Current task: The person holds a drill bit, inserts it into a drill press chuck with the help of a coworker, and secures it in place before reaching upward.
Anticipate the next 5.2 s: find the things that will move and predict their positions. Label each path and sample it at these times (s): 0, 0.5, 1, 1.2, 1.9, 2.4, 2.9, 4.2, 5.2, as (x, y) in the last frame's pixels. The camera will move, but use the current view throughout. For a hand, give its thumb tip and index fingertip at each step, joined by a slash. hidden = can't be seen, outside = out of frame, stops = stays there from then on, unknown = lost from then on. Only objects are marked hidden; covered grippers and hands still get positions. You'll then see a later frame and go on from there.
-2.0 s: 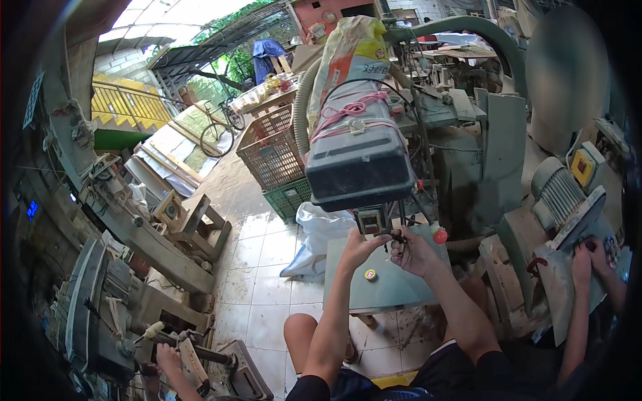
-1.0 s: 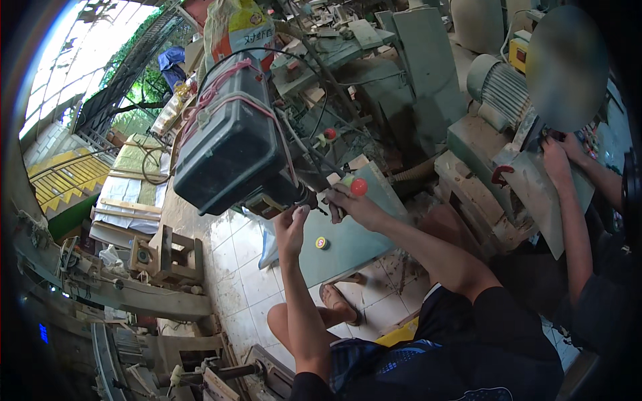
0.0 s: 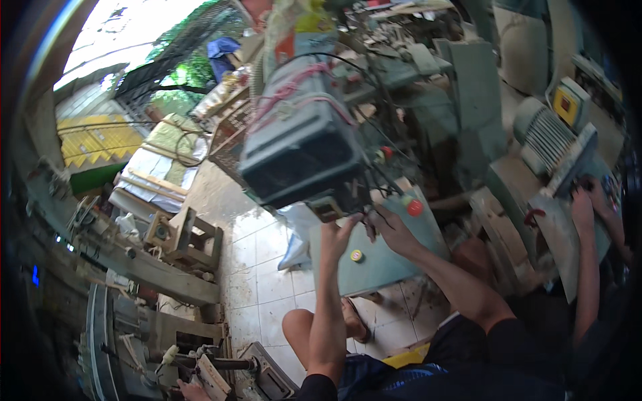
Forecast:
metal chuck key: (369, 225) (373, 224) (387, 214) (385, 225) (369, 219) (370, 220) (373, 222) stops
left hand: (355, 216)/(355, 212) (366, 215)/(360, 207) (354, 210)/(358, 203) (356, 212)/(354, 208) (356, 215)/(353, 208) (349, 216)/(350, 213) (358, 213)/(358, 208) (363, 213)/(359, 209) (367, 210)/(361, 191)
right hand: (368, 219)/(365, 225) (376, 203)/(373, 213) (392, 201)/(389, 207) (388, 206)/(380, 219) (375, 207)/(367, 217) (371, 214)/(367, 222) (373, 204)/(370, 215) (381, 212)/(375, 221) (378, 210)/(377, 218)

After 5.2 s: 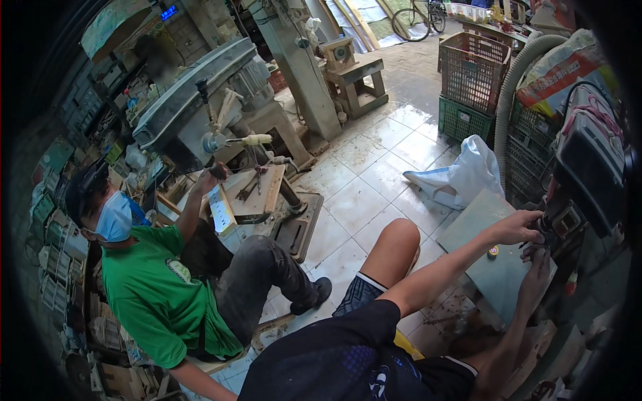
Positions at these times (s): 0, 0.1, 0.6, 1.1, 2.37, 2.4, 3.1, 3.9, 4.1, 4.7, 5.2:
metal chuck key: (533, 250) (533, 252) hidden hidden (530, 245) (530, 244) (534, 247) (540, 259) (535, 264) (530, 253) (530, 247)
drill press chuck: (543, 226) (544, 226) (545, 228) (545, 225) (528, 227) stops
left hand: (539, 240)/(547, 223) (539, 240)/(547, 221) (543, 243)/(549, 218) (539, 240)/(545, 216) (528, 226)/(528, 224) (528, 226)/(528, 225) (530, 234)/(531, 233) (537, 236)/(538, 231) (536, 240)/(534, 236) (534, 233)/(534, 230) (530, 234)/(527, 231)
right hand: (542, 249)/(531, 250) (544, 249)/(534, 249) (553, 245)/(543, 243) (551, 242)/(548, 242) (534, 246)/(529, 244) (533, 245)/(528, 244) (548, 241)/(534, 246) (551, 259)/(544, 259) (547, 262)/(539, 263) (533, 252)/(530, 247) (528, 250)/(528, 244)

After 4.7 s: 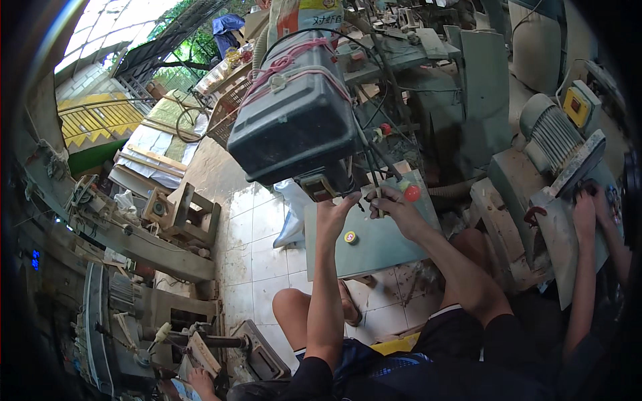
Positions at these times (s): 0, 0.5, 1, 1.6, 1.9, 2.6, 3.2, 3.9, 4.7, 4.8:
drill press chuck: (352, 193) (353, 194) (356, 195) (355, 195) (357, 197) (360, 196) (360, 196) (361, 194) (361, 184) (362, 184)
left hand: (355, 193)/(355, 189) (357, 194)/(354, 196) (362, 193)/(362, 191) (360, 196)/(357, 187) (362, 196)/(357, 187) (365, 196)/(362, 185) (364, 195)/(360, 182) (364, 194)/(362, 182) (365, 192)/(361, 174) (366, 192)/(362, 174)
right hand: (375, 200)/(370, 199) (370, 204)/(366, 200) (373, 202)/(367, 199) (372, 196)/(370, 196) (371, 194)/(375, 201) (375, 190)/(371, 199) (376, 183)/(370, 195) (379, 196)/(381, 199) (380, 191)/(380, 194) (378, 190)/(378, 194)

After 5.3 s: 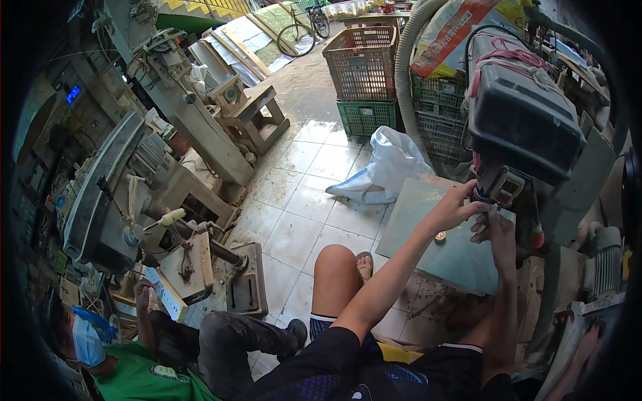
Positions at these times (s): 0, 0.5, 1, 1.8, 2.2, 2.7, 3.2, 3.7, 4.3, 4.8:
metal chuck key: (483, 221) (484, 223) (486, 223) (480, 217) (475, 216) (469, 210) hidden hidden hidden hidden
left hand: (484, 206)/(485, 188) (483, 207)/(485, 192) (474, 208)/(478, 199) (470, 203)/(474, 191) (468, 201)/(473, 192) (468, 199)/(473, 192) (469, 200)/(471, 191) (389, 192)/(391, 183) (368, 193)/(373, 191) (364, 190)/(371, 187)
right hand: (494, 209)/(480, 214) (499, 202)/(481, 213) (493, 205)/(482, 219) (486, 215)/(490, 201) (472, 230)/(485, 199) (467, 215)/(467, 209) (503, 212)/(503, 213) (490, 230)/(490, 225) (478, 252)/(479, 229) (508, 245)/(510, 241)

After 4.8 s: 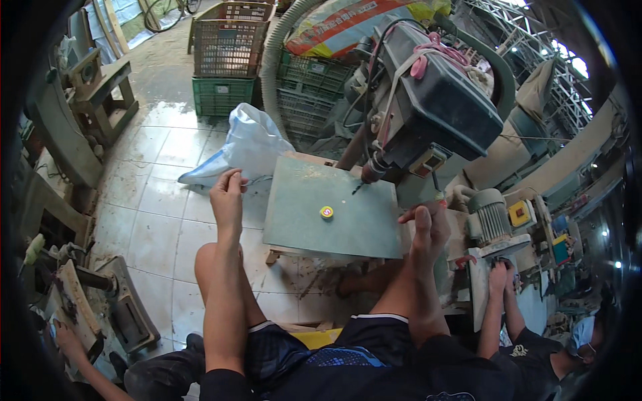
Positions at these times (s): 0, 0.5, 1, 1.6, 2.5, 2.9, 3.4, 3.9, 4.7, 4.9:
black power cord: (396, 22) (396, 22) (396, 22) (396, 22) (396, 22) (396, 22) (400, 39) (357, 4) outside outside
left hand: (236, 173)/(242, 170) (235, 177)/(242, 174) (237, 179)/(243, 175) (237, 171)/(239, 164) (218, 168)/(223, 172) (327, 65)/(335, 51) (356, 17)/(350, 22) outside outside outside
right hand: (418, 212)/(416, 208) (437, 164)/(446, 166) (451, 179)/(448, 176) (488, 210)/(469, 209) (410, 270)/(410, 269) (415, 263)/(413, 264) (416, 258)/(412, 259) (426, 257)/(422, 255) (421, 257)/(416, 256) (421, 255)/(416, 254)

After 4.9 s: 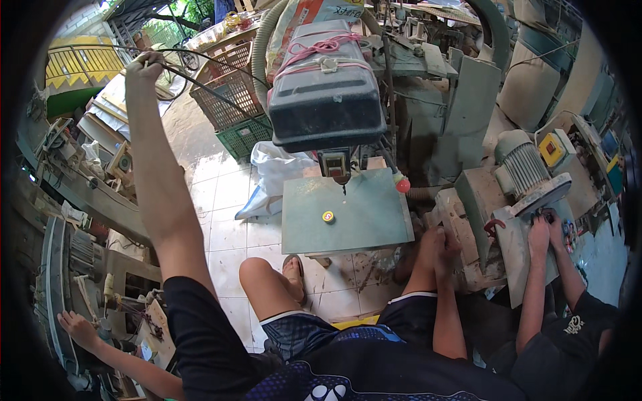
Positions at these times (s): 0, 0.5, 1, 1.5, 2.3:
black power cord: (186, 60) (192, 148) (191, 164) (191, 188) (255, 177)
left hand: (148, 53)/(144, 52) (67, 75)/(67, 66) unknown
right hand: (441, 231)/(438, 230) (426, 235)/(427, 234) (416, 240)/(417, 239) (234, 259)/(227, 223) (227, 234)/(240, 222)

